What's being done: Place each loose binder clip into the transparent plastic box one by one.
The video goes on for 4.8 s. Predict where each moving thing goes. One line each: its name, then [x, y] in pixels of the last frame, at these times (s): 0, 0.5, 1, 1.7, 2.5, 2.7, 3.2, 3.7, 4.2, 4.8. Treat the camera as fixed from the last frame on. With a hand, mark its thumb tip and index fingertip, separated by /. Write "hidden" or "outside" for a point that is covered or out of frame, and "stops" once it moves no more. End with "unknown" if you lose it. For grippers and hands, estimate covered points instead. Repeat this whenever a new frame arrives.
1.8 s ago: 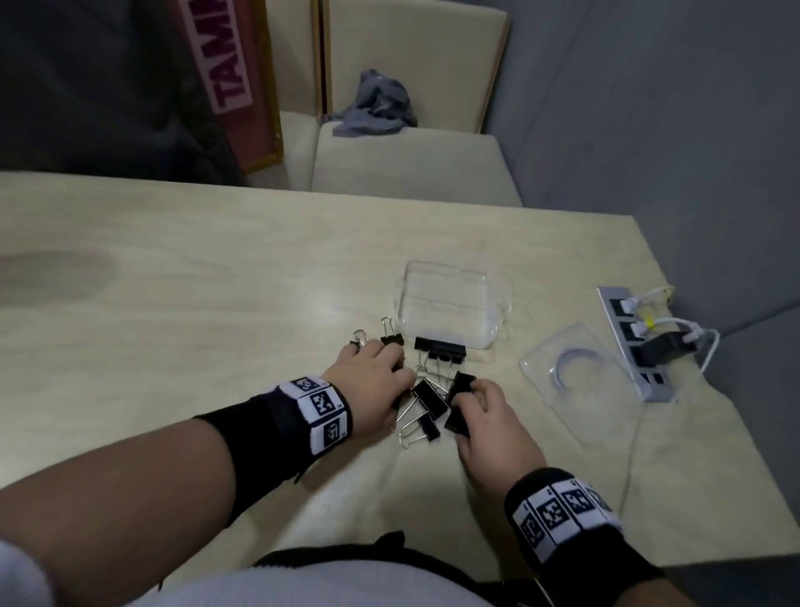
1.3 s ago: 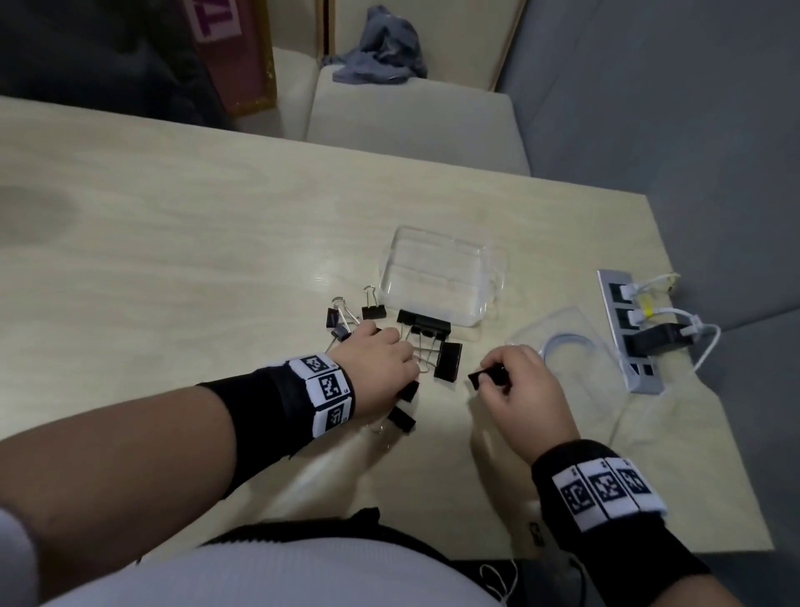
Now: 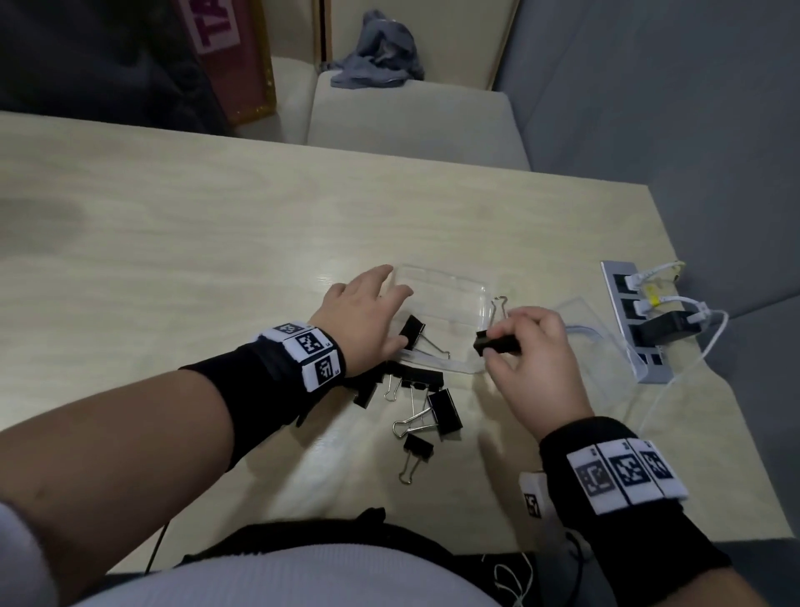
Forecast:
large black binder clip: [496, 342] [463, 344] stops
large black binder clip: [411, 332] [395, 332] [395, 332] [395, 332] [395, 332] [395, 332] hidden hidden hidden hidden
large black binder clip: [444, 411] [444, 411] [443, 412] [496, 393] [490, 366] [493, 366] [504, 369] [478, 343] [466, 347] [466, 347]
large black binder clip: [421, 377] [421, 377] [421, 377] [421, 377] [419, 403] [409, 414] [424, 299] [405, 325] [396, 323] [396, 323]
large black binder clip: hidden hidden hidden [346, 344] [346, 344] [346, 344] [349, 346] [352, 348] [354, 350] [349, 279]
left hand: [404, 336]/[407, 288] [402, 340]/[415, 301] [399, 349]/[391, 327] [388, 442]/[406, 437] [402, 398]/[419, 381] [404, 403]/[413, 387] [426, 309]/[437, 273] [416, 334]/[399, 305] [346, 362]/[362, 329] [348, 285]/[352, 273]
right hand: [493, 351]/[490, 337] [493, 337]/[469, 330] [438, 430]/[435, 396] [475, 410]/[492, 367] [468, 376]/[491, 337] [469, 372]/[494, 338] [480, 367]/[503, 346] [458, 352]/[483, 318] [404, 388]/[394, 340] [395, 355]/[398, 321]

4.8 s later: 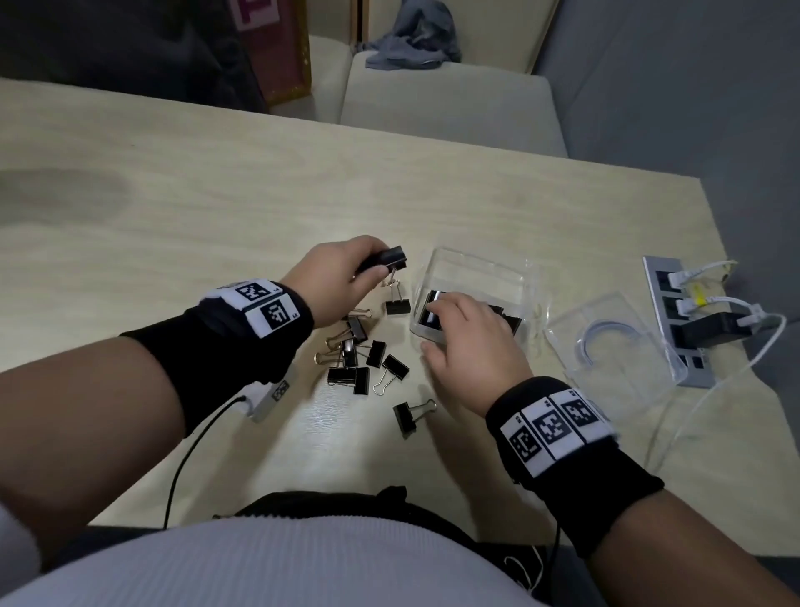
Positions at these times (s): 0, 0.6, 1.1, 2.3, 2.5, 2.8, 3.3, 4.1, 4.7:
large black binder clip: [385, 260] [457, 262] [459, 320] [458, 311] stops
small black binder clip: [405, 418] [405, 418] [405, 418] [413, 412] [431, 363] [502, 263] [475, 272] stops
small black binder clip: [395, 367] [395, 367] [395, 367] [395, 367] [395, 367] [395, 367] [415, 382] [527, 267] [514, 293]
small black binder clip: [376, 354] [376, 354] [376, 354] [376, 354] [376, 354] [376, 354] [376, 354] [376, 354] [467, 317]
small black binder clip: [356, 329] [356, 329] [356, 329] [356, 332] [360, 329] [357, 337] [356, 337] [444, 256] [452, 280]
left hand: [383, 267]/[387, 254] [439, 265]/[443, 258] [360, 297]/[368, 291] [355, 352]/[363, 325] [358, 350]/[367, 323] [355, 342]/[369, 316] [357, 349]/[363, 318] [445, 250]/[442, 217] [368, 357]/[382, 333]
right hand: [426, 340]/[430, 306] [474, 295]/[467, 295] [490, 327]/[488, 320] [410, 424]/[408, 393] [424, 375]/[430, 344] [481, 273]/[511, 250] [429, 385]/[410, 370] [508, 298]/[515, 280] [413, 396]/[394, 353]

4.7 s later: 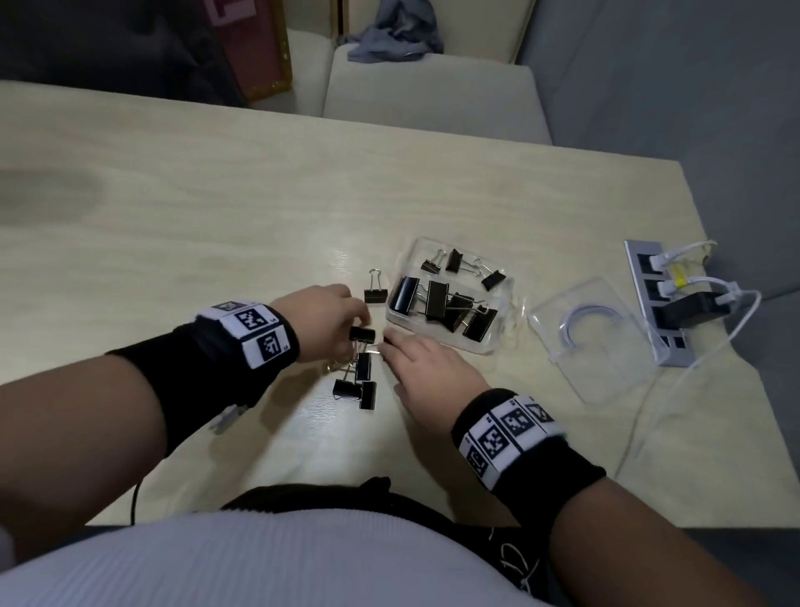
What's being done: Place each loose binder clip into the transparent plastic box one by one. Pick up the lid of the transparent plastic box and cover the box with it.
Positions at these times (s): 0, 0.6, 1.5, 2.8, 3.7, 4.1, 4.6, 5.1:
transparent plastic box: [450, 294] [450, 294] [450, 294] [450, 294] [449, 293] [441, 302] stops
transparent lid with handle: [592, 338] [592, 338] [592, 338] [592, 338] [592, 338] [592, 338] [589, 334] [578, 234]
small black binder clip: [445, 303] [497, 276] [480, 281] hidden hidden hidden hidden hidden
small black binder clip: [362, 334] [373, 344] [421, 251] [445, 253] hidden hidden hidden hidden
small black binder clip: [362, 367] [362, 367] [418, 357] hidden hidden hidden hidden hidden
small black binder clip: [368, 395] [368, 395] [443, 382] [479, 303] hidden hidden hidden hidden
small black binder clip: [346, 389] [346, 389] [346, 389] hidden [370, 306] [428, 254] hidden hidden
left hand: [352, 347]/[365, 323] [371, 328]/[379, 323] [419, 258]/[424, 244] [387, 314]/[389, 298] [365, 305]/[355, 291] [417, 259]/[417, 234] [413, 312]/[406, 270] [413, 323]/[416, 266]
right hand: [397, 385]/[378, 343] [477, 278]/[490, 260] [423, 384]/[425, 362] [463, 304]/[469, 286] [496, 331]/[505, 298] [482, 336]/[498, 300] [559, 369]/[559, 353] [581, 259]/[587, 256]

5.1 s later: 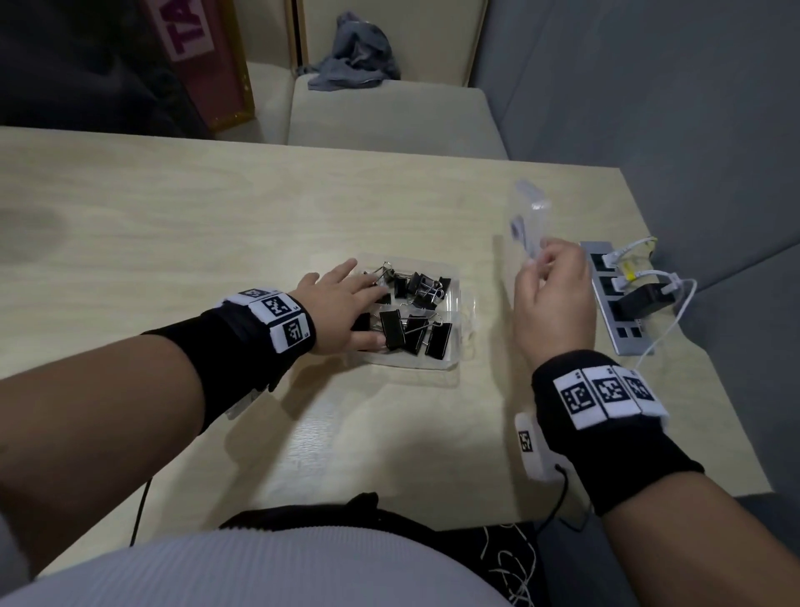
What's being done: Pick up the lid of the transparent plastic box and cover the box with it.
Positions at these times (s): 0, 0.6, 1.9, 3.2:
transparent lid with handle: [526, 238] [414, 286] [407, 307] [403, 303]
left hand: [386, 334]/[385, 279] [367, 269]/[354, 242] [357, 277]/[360, 263] [347, 281]/[335, 293]
right hand: [534, 261]/[539, 258] [491, 281]/[477, 274] [467, 299]/[464, 290] [478, 302]/[472, 306]

